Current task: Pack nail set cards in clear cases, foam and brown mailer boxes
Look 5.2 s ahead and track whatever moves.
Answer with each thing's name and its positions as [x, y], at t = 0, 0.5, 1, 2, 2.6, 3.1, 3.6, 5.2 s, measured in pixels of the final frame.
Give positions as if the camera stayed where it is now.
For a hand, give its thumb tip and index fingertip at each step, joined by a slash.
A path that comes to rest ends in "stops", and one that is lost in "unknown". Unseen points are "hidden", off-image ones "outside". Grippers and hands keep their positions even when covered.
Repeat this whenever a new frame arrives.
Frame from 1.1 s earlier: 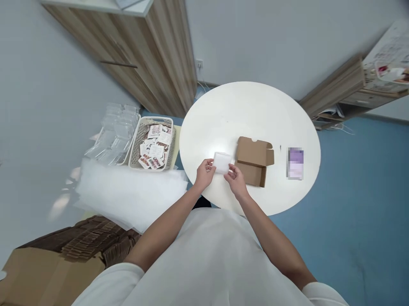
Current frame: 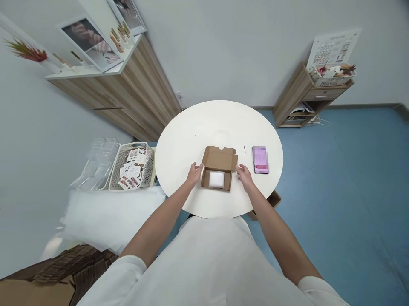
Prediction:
brown cardboard mailer box: [218, 172] [219, 167] [216, 176] [215, 185] [206, 186] [204, 189] [202, 192] [214, 194]
left hand: [202, 165]/[198, 163] [197, 158]/[207, 159] [189, 165]/[203, 166] [207, 194]/[202, 182] [195, 196]/[194, 183] [189, 186]/[192, 180] [187, 186]/[191, 187] [202, 197]/[199, 188]
right hand: [238, 167]/[238, 165] [242, 158]/[232, 158] [241, 165]/[230, 166] [228, 192]/[230, 184] [218, 197]/[223, 185] [216, 187]/[219, 196] [216, 189]/[217, 198] [228, 197]/[235, 192]

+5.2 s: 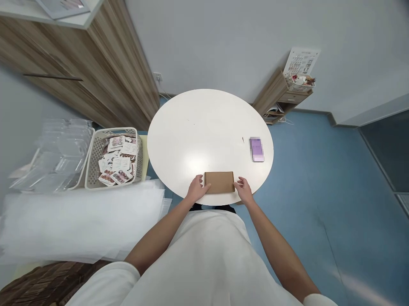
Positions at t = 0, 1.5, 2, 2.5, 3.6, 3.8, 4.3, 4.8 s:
brown cardboard mailer box: [219, 182] [283, 188] [274, 180] hidden hidden hidden hidden hidden
white card with dark red nail set: hidden hidden hidden hidden [107, 179] [114, 177] [117, 178] [108, 176]
left hand: [209, 185]/[203, 178] [279, 194]/[275, 184] [263, 192]/[258, 186] [214, 200]/[209, 193] [112, 195]/[107, 190] [110, 185]/[105, 178] [114, 183]/[115, 177] [107, 174]/[104, 167]
right hand: [235, 183]/[238, 178] [290, 196]/[292, 193] [276, 190]/[274, 185] [233, 190]/[230, 187] [131, 182]/[129, 176] [129, 174]/[125, 167] [127, 175]/[129, 172] [118, 173]/[122, 174]

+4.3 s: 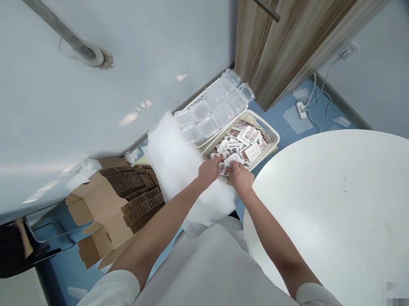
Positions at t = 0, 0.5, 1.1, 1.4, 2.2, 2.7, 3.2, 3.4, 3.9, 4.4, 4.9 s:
white card with dark red nail set: [224, 169] [231, 186] [260, 276] outside outside outside outside outside outside [314, 304] [283, 257]
left hand: [218, 168]/[221, 161] [230, 179]/[232, 168] [256, 258]/[261, 245] [287, 299]/[284, 285] outside outside outside outside outside [302, 304]/[304, 284] [273, 258]/[279, 244]
right hand: [230, 170]/[232, 167] [236, 188]/[235, 184] [267, 289]/[262, 273] outside/[279, 305] outside outside outside outside outside outside/[329, 303] [279, 266]/[298, 254]

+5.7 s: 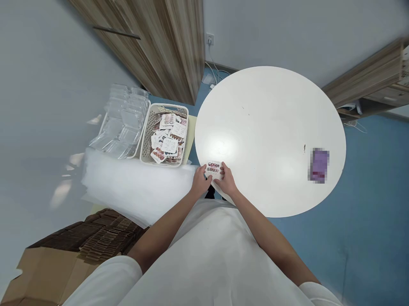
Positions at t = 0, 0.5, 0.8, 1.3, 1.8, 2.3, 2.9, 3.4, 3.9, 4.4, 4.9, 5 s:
white card with dark red nail set: [213, 169] [209, 160] [209, 154] stops
left hand: [210, 175]/[207, 165] [207, 167]/[204, 156] [205, 162]/[203, 150] [205, 161]/[203, 150] [207, 171]/[205, 160] [216, 202]/[214, 193] [193, 231]/[190, 220] [166, 228]/[161, 216] [145, 183]/[137, 176] [118, 154]/[106, 151] [118, 159]/[101, 152] [117, 161]/[97, 153]
right hand: [216, 180]/[223, 163] [212, 169]/[219, 156] [210, 163]/[218, 151] [210, 164]/[217, 151] [222, 174]/[227, 161] [237, 199]/[233, 193] [207, 214]/[204, 205] [175, 222]/[174, 211] [144, 178]/[145, 170] [125, 159]/[123, 146] [124, 155]/[126, 143] [123, 154]/[125, 145]

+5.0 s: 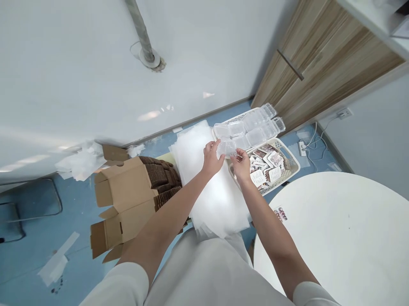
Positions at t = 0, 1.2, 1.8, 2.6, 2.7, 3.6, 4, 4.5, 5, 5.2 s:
clear hinged plastic case: [226, 149] outside outside outside outside outside outside outside outside outside
left hand: [224, 156]/[221, 141] outside/[259, 284] outside outside outside outside outside outside outside outside
right hand: [232, 156]/[236, 150] outside outside outside outside outside outside outside outside outside

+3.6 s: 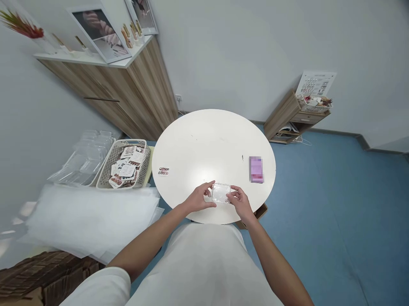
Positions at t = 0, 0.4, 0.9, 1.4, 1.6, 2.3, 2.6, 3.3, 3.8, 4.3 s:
clear hinged plastic case: [221, 193] [219, 193] [219, 194] [219, 191] [218, 189] [217, 187] [214, 184] [213, 187] [213, 188] [214, 184]
left hand: [216, 206]/[217, 182] [215, 206]/[215, 184] [215, 208]/[215, 184] [216, 207]/[215, 183] [211, 200]/[209, 179] [208, 202]/[209, 189] [207, 199]/[207, 187] [206, 199]/[206, 192] [207, 202]/[203, 193] [210, 198]/[207, 191]
right hand: [229, 194]/[230, 188] [225, 207]/[229, 185] [225, 208]/[224, 191] [224, 205]/[225, 187] [223, 203]/[223, 185] [223, 178]/[220, 184] [223, 186]/[223, 180] [214, 203]/[216, 195] [217, 204]/[222, 195] [219, 198]/[220, 193]

